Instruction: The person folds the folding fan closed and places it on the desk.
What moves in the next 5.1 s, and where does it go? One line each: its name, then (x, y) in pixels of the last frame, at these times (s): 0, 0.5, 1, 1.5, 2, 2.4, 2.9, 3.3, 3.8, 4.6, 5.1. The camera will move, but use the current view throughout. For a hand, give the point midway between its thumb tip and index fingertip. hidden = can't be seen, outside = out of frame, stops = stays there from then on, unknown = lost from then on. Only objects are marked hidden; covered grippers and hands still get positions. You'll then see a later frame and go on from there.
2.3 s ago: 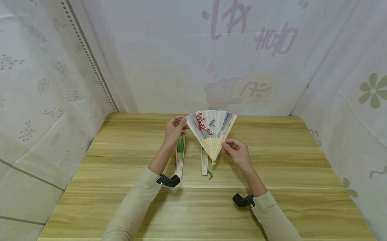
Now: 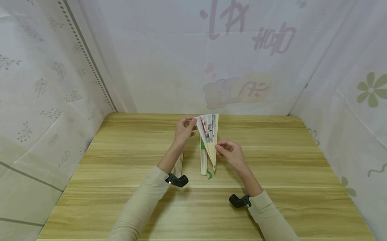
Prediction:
left hand: (191, 119) (194, 120) (193, 121) (193, 123) (196, 127) (200, 130) (200, 132) (201, 132) (202, 132) (201, 136) (202, 136)

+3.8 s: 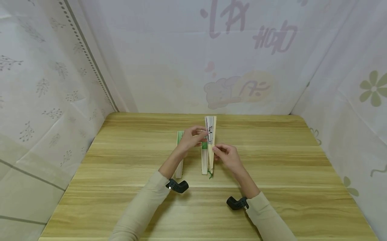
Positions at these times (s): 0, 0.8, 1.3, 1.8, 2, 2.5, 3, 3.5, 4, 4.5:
white folding fan with red blossoms: (211, 141) (211, 143) (210, 143) (210, 143) (209, 143) (207, 145) (209, 144) (215, 146) (222, 148) (229, 151)
left hand: (203, 131) (202, 135) (202, 136) (202, 135) (202, 135) (203, 135) (204, 139) (209, 147) (215, 150) (222, 154)
right hand: (208, 149) (208, 150) (208, 150) (207, 150) (206, 150) (205, 147) (208, 147) (213, 148) (220, 150) (227, 153)

